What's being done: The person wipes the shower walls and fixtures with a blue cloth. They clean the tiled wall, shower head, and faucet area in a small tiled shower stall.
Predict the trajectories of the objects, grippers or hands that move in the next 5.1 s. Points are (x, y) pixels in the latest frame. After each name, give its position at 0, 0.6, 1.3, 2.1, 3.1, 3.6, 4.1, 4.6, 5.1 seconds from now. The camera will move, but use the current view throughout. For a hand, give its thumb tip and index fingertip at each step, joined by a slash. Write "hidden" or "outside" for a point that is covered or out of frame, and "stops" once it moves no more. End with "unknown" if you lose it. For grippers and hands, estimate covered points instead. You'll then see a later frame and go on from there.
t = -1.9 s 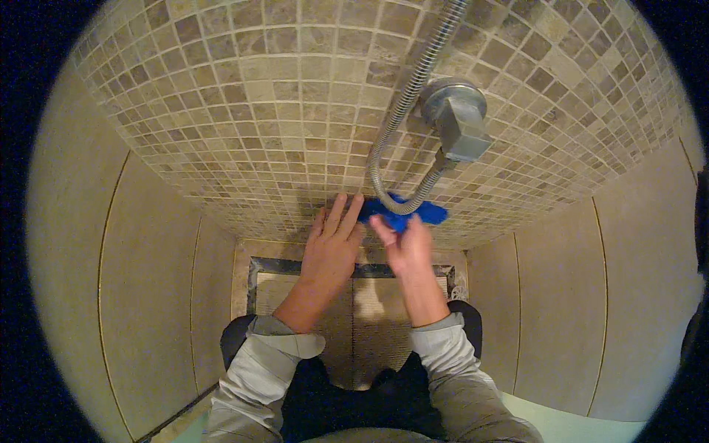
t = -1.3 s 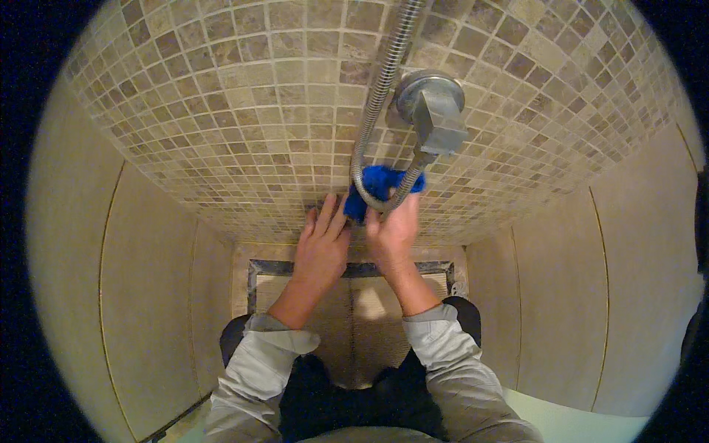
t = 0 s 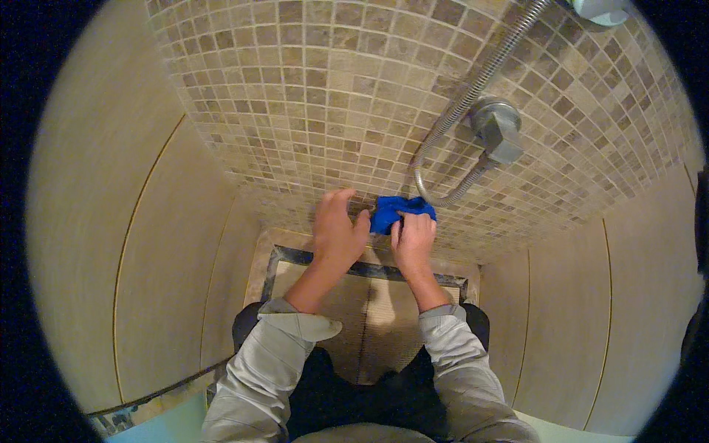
blue cloth: (401, 214) (359, 88) (388, 123) (390, 37) (396, 190) (403, 214) (392, 233) (375, 232) (311, 229)
left hand: (361, 212)/(350, 191) (339, 192)/(340, 185) (338, 187)/(337, 178) (329, 184)/(329, 177) (311, 183)/(306, 183) (312, 177)/(307, 179) (333, 169)/(326, 184) (338, 172)/(310, 177) (336, 176)/(309, 177)
right hand: (398, 222)/(400, 213) (352, 113)/(361, 87) (363, 153)/(394, 112) (351, 85)/(348, 25) (390, 220)/(376, 192) (409, 239)/(393, 219) (398, 254)/(385, 238) (365, 255)/(352, 245) (341, 251)/(325, 237)

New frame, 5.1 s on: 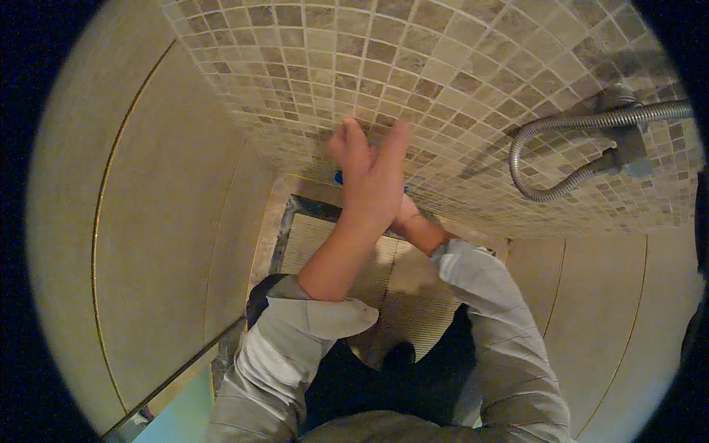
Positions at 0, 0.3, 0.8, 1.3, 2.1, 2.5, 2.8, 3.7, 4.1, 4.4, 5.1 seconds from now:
blue cloth: (341, 177) (429, 202) (369, 183) (331, 146) (380, 164) (358, 127) (392, 140) (386, 61) (387, 62) (382, 30) (313, 14)
left hand: (399, 123)/(354, 118) (418, 127)/(360, 119) (430, 137)/(362, 118) (429, 134)/(362, 117) (382, 148)/(363, 141) (362, 115)/(344, 110) (425, 156)/(423, 143) (429, 95)/(427, 64) (421, 103)/(439, 66) (419, 76)/(426, 34) (383, 57)/(356, 3)
right hand: (374, 206)/(358, 187) (407, 219)/(397, 205) (392, 203)/(380, 189) (356, 175)/(340, 157) (409, 216)/(406, 188) (406, 248)/(411, 228) (403, 246)/(405, 225) (417, 235)/(420, 221) (408, 233)/(410, 220) stops

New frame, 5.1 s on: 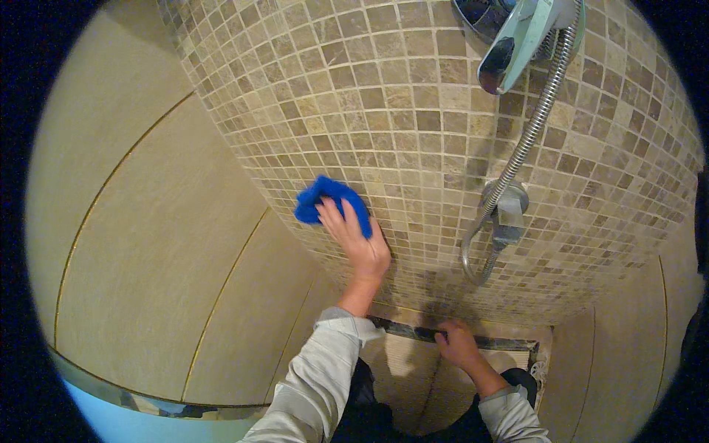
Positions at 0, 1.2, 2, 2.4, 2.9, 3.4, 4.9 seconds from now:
blue cloth: (332, 204) (306, 253) (390, 255) (378, 225) (386, 271) (362, 272) (389, 298)
left hand: (377, 219)/(350, 196) (323, 244)/(307, 244) (391, 264)/(383, 251) (378, 270)/(363, 248) (399, 266)/(364, 230) (417, 267)/(376, 227) unknown
right hand: (436, 337)/(438, 329) (438, 344)/(440, 335) (395, 293)/(399, 266) (366, 259)/(357, 236) (394, 278)/(380, 263) (379, 291)/(367, 282) (402, 317)/(395, 311)

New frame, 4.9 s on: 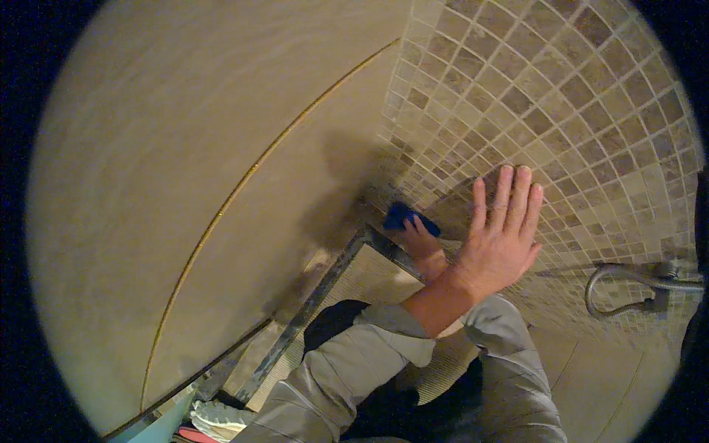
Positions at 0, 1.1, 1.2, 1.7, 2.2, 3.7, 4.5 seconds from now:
blue cloth: (409, 219) (517, 240) (513, 205) (452, 248) (427, 178) (509, 232) (510, 216)
right hand: (416, 249)/(409, 237) (499, 272)/(499, 244) (486, 245)/(485, 212) (449, 274)/(444, 258) (404, 222)/(395, 200) (498, 255)/(504, 239) (495, 237)/(504, 224)

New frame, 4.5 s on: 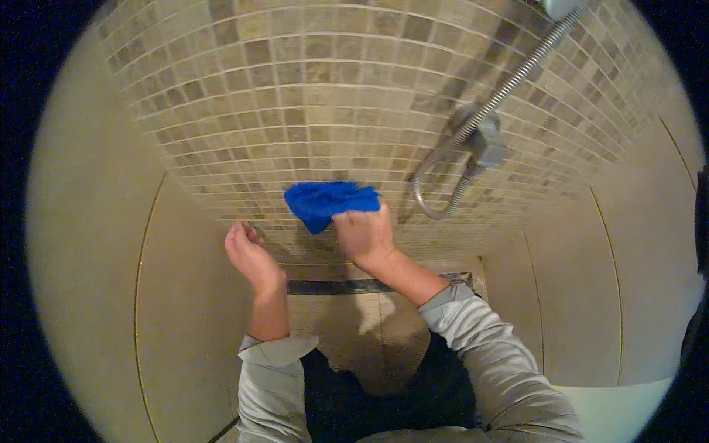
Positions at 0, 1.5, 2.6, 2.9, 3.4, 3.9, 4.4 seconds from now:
blue cloth: (330, 204) (383, 342) outside outside outside hidden hidden
left hand: (236, 228)/(242, 226) (371, 317)/(371, 311) outside outside unknown
right hand: (332, 227)/(329, 214) (387, 332)/(386, 334) outside outside unknown

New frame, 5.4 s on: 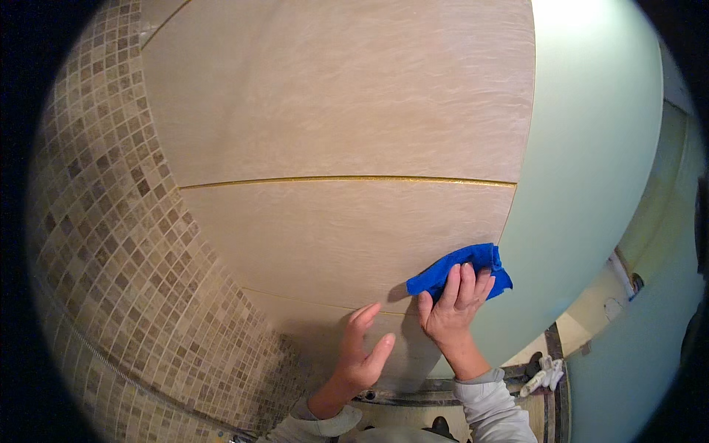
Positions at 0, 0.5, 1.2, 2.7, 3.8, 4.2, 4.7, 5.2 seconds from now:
blue cloth: (462, 274) (475, 157) (368, 170) (301, 175) (244, 243) (228, 228) (287, 189) (395, 251)
left hand: (392, 339)/(378, 306) (370, 341)/(364, 315) (361, 342)/(353, 317) (321, 346)/(296, 321) (315, 368)/(290, 346) (322, 367)/(295, 344) (326, 369)/(301, 344) (329, 371)/(306, 345)
right hand: (427, 290)/(453, 264) (427, 184)/(452, 135) (345, 218)/(325, 177) (312, 215)/(273, 183) (255, 261)/(224, 242) (243, 258)/(218, 237) (292, 231)/(262, 200) (377, 277)/(361, 247)

